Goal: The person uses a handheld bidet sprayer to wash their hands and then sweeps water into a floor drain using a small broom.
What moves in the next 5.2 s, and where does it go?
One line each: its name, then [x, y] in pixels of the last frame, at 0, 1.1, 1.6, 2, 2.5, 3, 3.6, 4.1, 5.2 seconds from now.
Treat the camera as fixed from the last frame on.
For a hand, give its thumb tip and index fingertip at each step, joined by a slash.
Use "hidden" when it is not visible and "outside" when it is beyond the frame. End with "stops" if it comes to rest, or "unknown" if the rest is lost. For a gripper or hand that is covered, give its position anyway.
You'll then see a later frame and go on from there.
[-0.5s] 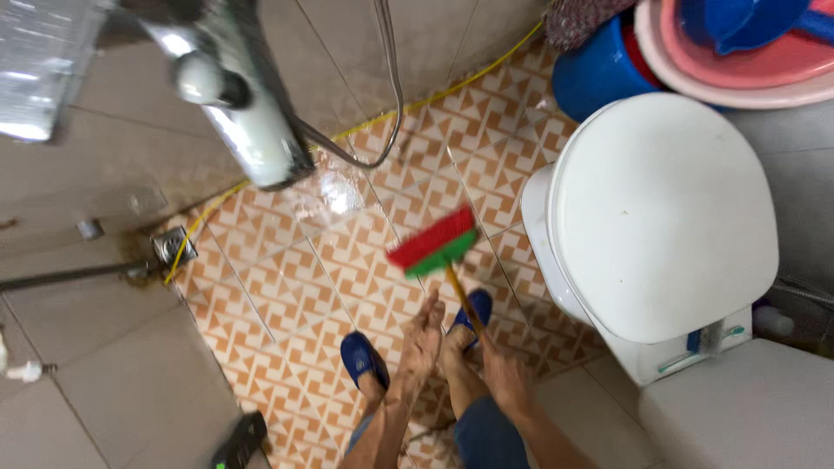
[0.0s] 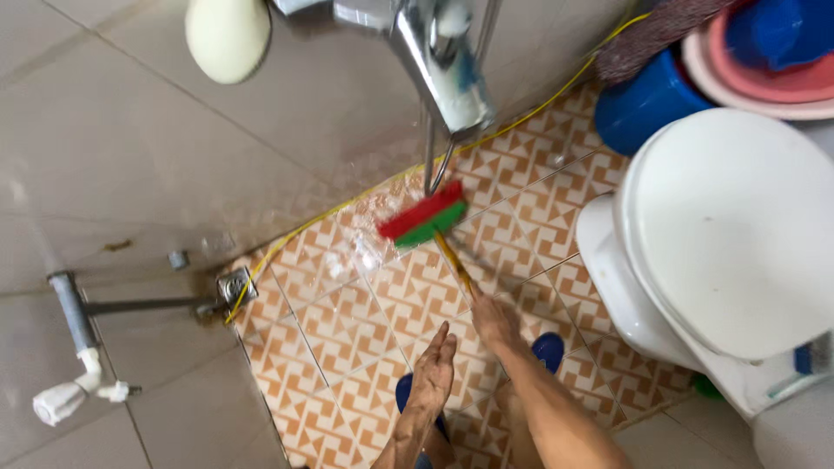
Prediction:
small red and green broom with yellow handle: [434, 227] [518, 393] [464, 288] [459, 337] [436, 333] [367, 299] [280, 388] [336, 464] outside
left hand: [452, 335]/[444, 322] [507, 440]/[492, 429] [491, 403]/[484, 394] [476, 399]/[478, 389] [409, 350]/[413, 338] [429, 403]/[433, 387] [369, 461]/[372, 440] outside outside
right hand: [475, 299]/[479, 308] outside [507, 381]/[503, 349] [526, 433]/[526, 415] [529, 398]/[528, 372] [450, 312]/[444, 297] [364, 379]/[356, 367] [416, 461]/[404, 443] outside

